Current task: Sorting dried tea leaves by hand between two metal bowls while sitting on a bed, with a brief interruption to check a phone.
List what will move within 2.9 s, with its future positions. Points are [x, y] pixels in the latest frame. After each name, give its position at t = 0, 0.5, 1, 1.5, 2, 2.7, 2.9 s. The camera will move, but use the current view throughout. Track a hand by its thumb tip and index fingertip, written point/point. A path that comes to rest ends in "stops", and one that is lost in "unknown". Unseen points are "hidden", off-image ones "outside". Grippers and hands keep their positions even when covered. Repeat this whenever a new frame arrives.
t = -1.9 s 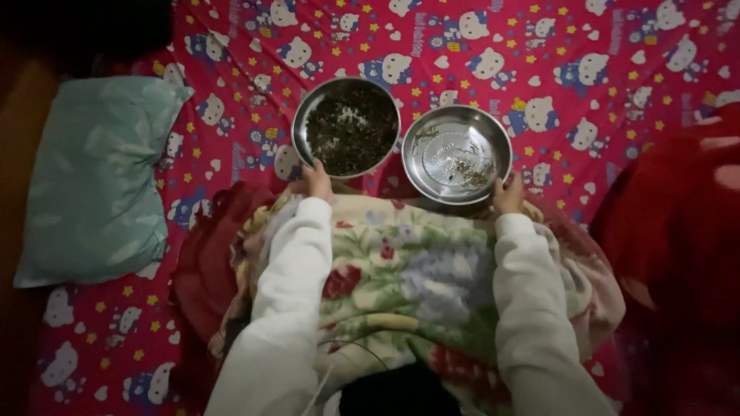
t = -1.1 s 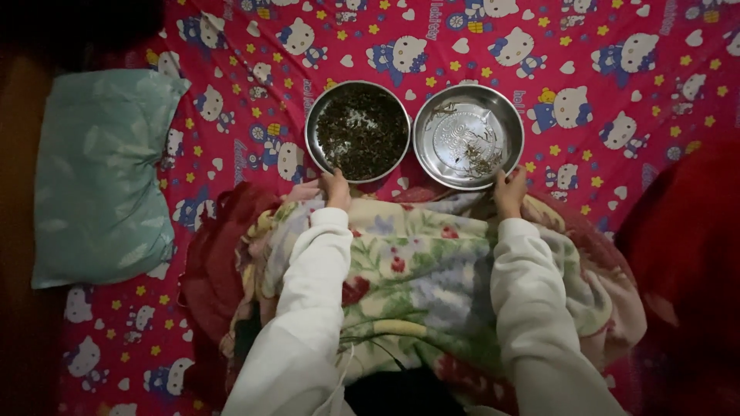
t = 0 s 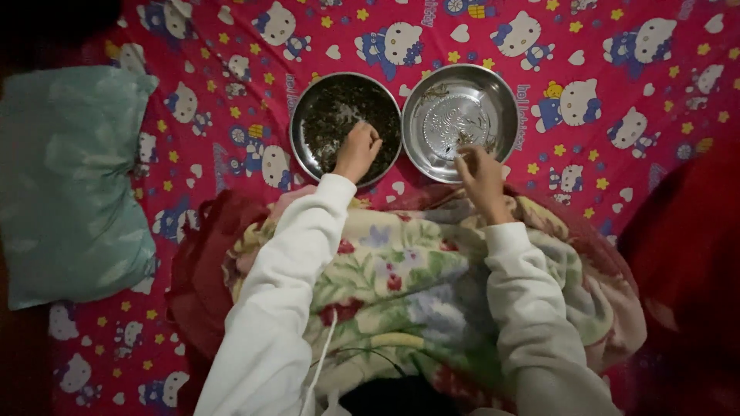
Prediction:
left hand: [379, 139]/[375, 139] [379, 131]/[373, 129] [377, 131]/[374, 133] [377, 135]/[376, 130] [406, 172]/[408, 161] [418, 162]/[416, 160] [421, 160]/[418, 154]
right hand: [454, 161]/[456, 152] [433, 155]/[433, 148] [432, 154]/[430, 149] [429, 154]/[429, 149] [419, 156]/[418, 151] [419, 158]/[419, 158] [453, 147]/[456, 147]

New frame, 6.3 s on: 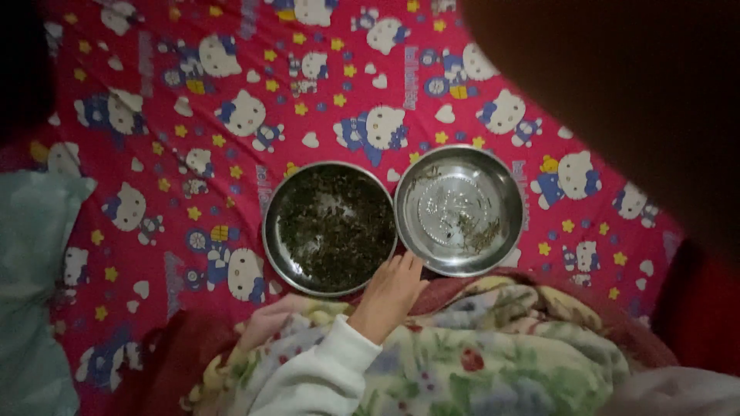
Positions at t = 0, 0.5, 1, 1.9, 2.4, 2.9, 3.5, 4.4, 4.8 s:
left hand: [429, 281]/[419, 266] [421, 278]/[411, 263] [417, 275]/[406, 263] [334, 233]/[326, 227] [328, 237]/[324, 232] [332, 235]/[326, 229] [326, 235]/[319, 226] [333, 230]/[320, 226] [333, 232]/[327, 231]

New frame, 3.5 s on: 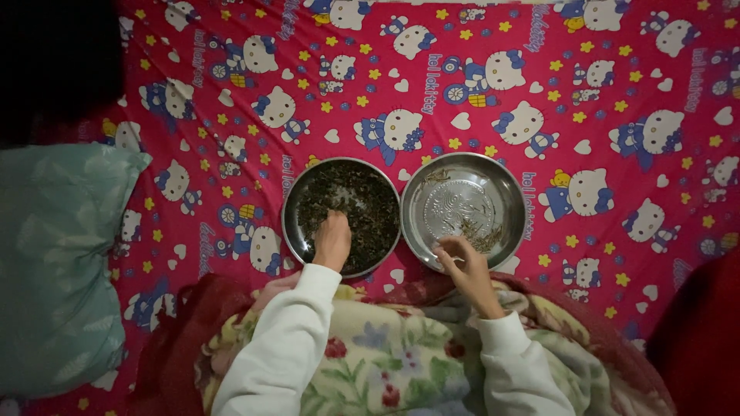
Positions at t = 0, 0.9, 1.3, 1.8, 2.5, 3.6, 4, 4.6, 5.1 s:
left hand: [340, 228]/[335, 219] [346, 225]/[335, 219] [346, 226]/[341, 225] [368, 222]/[365, 206] [374, 237]/[366, 214] [368, 230]/[357, 214] [382, 246]/[375, 222] [425, 284]/[430, 258] [408, 264]/[403, 249]
right hand: [438, 251]/[439, 240] [437, 252]/[438, 242] [436, 253]/[438, 241] [437, 253]/[437, 242] [436, 254]/[436, 243] [435, 255]/[434, 243] [433, 256]/[434, 244] [435, 253]/[431, 253] [446, 249]/[450, 250]

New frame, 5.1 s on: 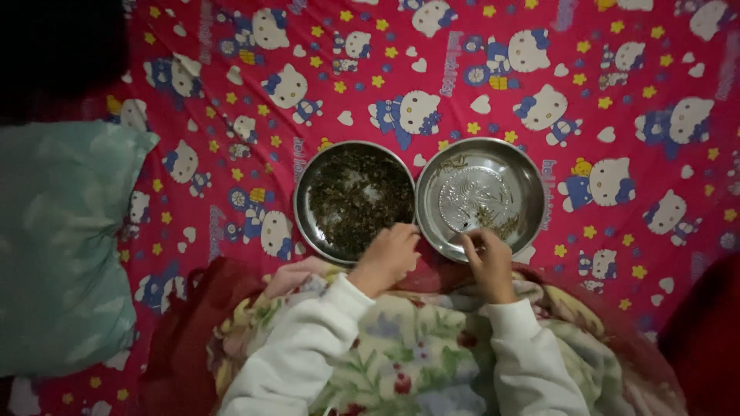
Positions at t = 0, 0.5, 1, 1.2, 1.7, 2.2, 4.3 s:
dark green smartphone: hidden outside outside outside outside outside [235, 415]
left hand: [421, 252]/[417, 236] [175, 406]/[172, 403] outside outside outside outside unknown
right hand: [462, 237]/[465, 238] [459, 263]/[464, 261] [442, 318]/[446, 312] [448, 321]/[454, 314] [424, 347]/[423, 334] outside [445, 339]/[442, 319]

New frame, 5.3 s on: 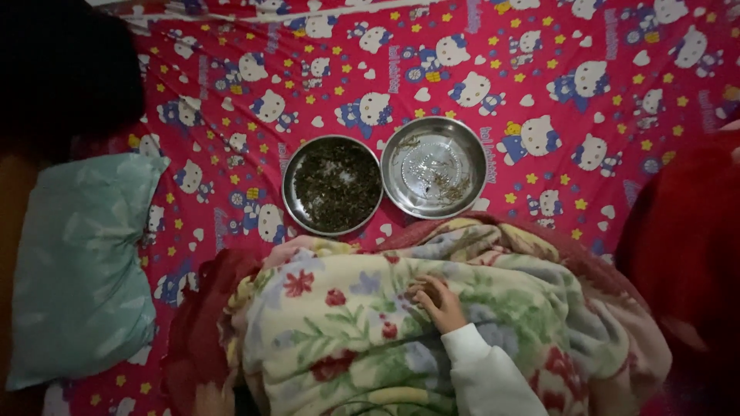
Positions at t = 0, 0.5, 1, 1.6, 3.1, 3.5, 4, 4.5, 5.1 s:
left hand: [234, 367]/[222, 376] [334, 214]/[330, 212] [363, 178]/[358, 180] stops
right hand: [418, 293]/[415, 279] [417, 270]/[415, 257] [416, 189]/[416, 178] [416, 189]/[416, 180] [413, 192]/[412, 184] stops

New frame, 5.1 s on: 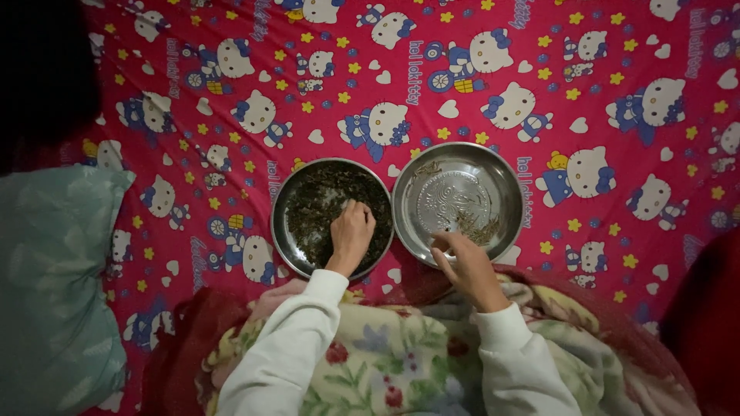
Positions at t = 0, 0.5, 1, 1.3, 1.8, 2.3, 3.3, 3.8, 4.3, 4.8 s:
left hand: [366, 213]/[365, 214] [365, 213]/[365, 216] [367, 213]/[365, 215] [365, 212]/[365, 215] [360, 215]/[358, 219] [369, 211]/[363, 211] [361, 216]/[360, 215] [405, 261]/[416, 252] [415, 269]/[421, 252] [382, 238]/[379, 230]
right hand: [431, 251]/[430, 238] [431, 250]/[431, 236] [430, 251]/[431, 237] [430, 251]/[431, 236] [431, 250]/[431, 235] [431, 252]/[431, 239] [430, 252]/[430, 238] [419, 256]/[421, 252] [414, 264]/[417, 264] [425, 255]/[429, 257]

